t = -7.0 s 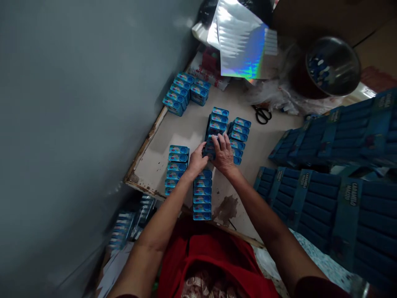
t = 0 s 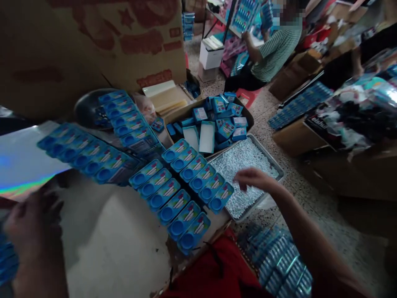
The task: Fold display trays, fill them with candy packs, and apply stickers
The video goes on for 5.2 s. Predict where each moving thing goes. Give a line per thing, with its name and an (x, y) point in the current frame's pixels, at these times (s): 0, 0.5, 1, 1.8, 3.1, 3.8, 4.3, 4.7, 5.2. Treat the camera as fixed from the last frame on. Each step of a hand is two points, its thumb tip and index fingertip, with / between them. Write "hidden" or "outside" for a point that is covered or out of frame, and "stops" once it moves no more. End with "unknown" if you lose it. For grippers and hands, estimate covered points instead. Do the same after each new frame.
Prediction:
blue display tray with white inside: (207, 137) (133, 178) (24, 238) (79, 293) (83, 291) (94, 291) (93, 290) (93, 286) (93, 286)
bunch of blue candy packs: (8, 263) (8, 263) (8, 263) (8, 263) outside outside outside stops
left hand: (51, 189)/(53, 191) (91, 248)/(88, 250) outside/(80, 287) (92, 291)/(79, 297) outside outside outside/(79, 297) outside outside

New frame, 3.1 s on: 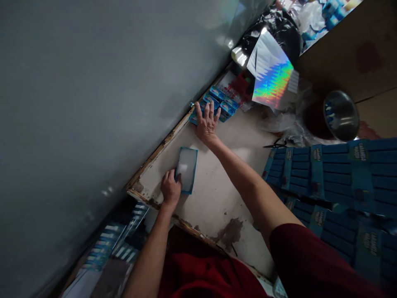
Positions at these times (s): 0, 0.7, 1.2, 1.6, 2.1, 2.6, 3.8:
blue display tray with white inside: (187, 170) (187, 178) (188, 176) (188, 174) (188, 174) (189, 169) (190, 165)
bunch of blue candy packs: (198, 115) (186, 157) (186, 158) (189, 157) stops
pair of blue candy packs: (214, 96) (214, 96) (214, 96) (212, 98) (209, 114) (186, 179) (191, 175)
single blue candy pack: (227, 110) (227, 110) (227, 110) (227, 110) (227, 110) (227, 110) (223, 160)
left hand: (178, 174)/(176, 170) (176, 174)/(177, 169) (181, 174)/(180, 167) (170, 190)/(167, 183) (166, 190)/(165, 183) (181, 193)/(177, 181) (189, 174)/(183, 163)
right hand: (193, 123)/(198, 103) (186, 168)/(185, 139) (185, 170)/(182, 135) (204, 89)/(216, 89) (202, 117)/(211, 96) (185, 185)/(181, 172) (224, 166)/(229, 152)

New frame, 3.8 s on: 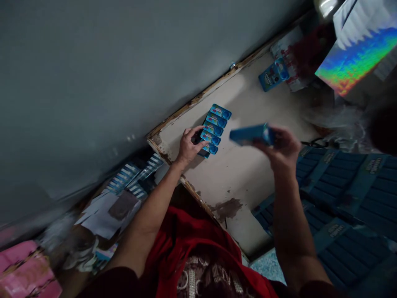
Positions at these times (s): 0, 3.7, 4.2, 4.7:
blue display tray with white inside: (210, 135) (234, 196) (238, 202) (238, 202)
bunch of blue candy packs: (216, 121) (244, 187) stops
pair of blue candy packs: (210, 143) (231, 201) (234, 205) (234, 205)
single blue candy pack: (251, 135) (221, 210) (225, 214) (225, 214)
right hand: (252, 140)/(264, 126) (240, 212)/(235, 198) (255, 275)/(258, 272) (348, 287)/(340, 275)

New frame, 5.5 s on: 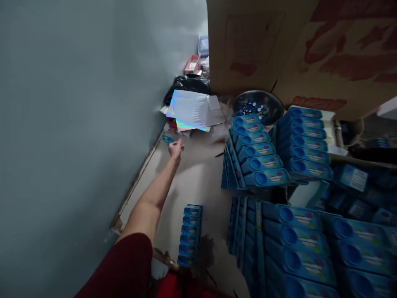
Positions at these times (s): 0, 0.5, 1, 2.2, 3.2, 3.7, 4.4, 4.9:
holographic sticker sheet: (191, 120) (174, 135) (159, 228) (159, 246) (160, 243) (138, 223) stops
small silver sticker: hidden hidden hidden hidden hidden (167, 223) (187, 211) (190, 211)
small silver sticker: hidden hidden hidden hidden hidden hidden (190, 229) (181, 229)
left hand: (181, 139)/(181, 142) (168, 152)/(165, 153) unknown

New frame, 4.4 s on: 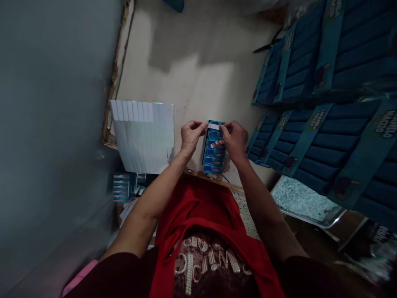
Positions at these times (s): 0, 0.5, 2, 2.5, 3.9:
holographic sticker sheet: (144, 137) (144, 137) (154, 142) (161, 145) (150, 136)
small silver sticker: (217, 144) (216, 142) (216, 135) stops
left hand: (210, 121)/(204, 125) (216, 137)/(212, 137) (160, 110)/(151, 106) (154, 110)/(156, 109) (210, 146)/(204, 146)
right hand: (221, 125)/(224, 127) (228, 122)/(237, 129) (171, 117)/(166, 110) (161, 103)/(162, 100) (217, 147)/(217, 149)

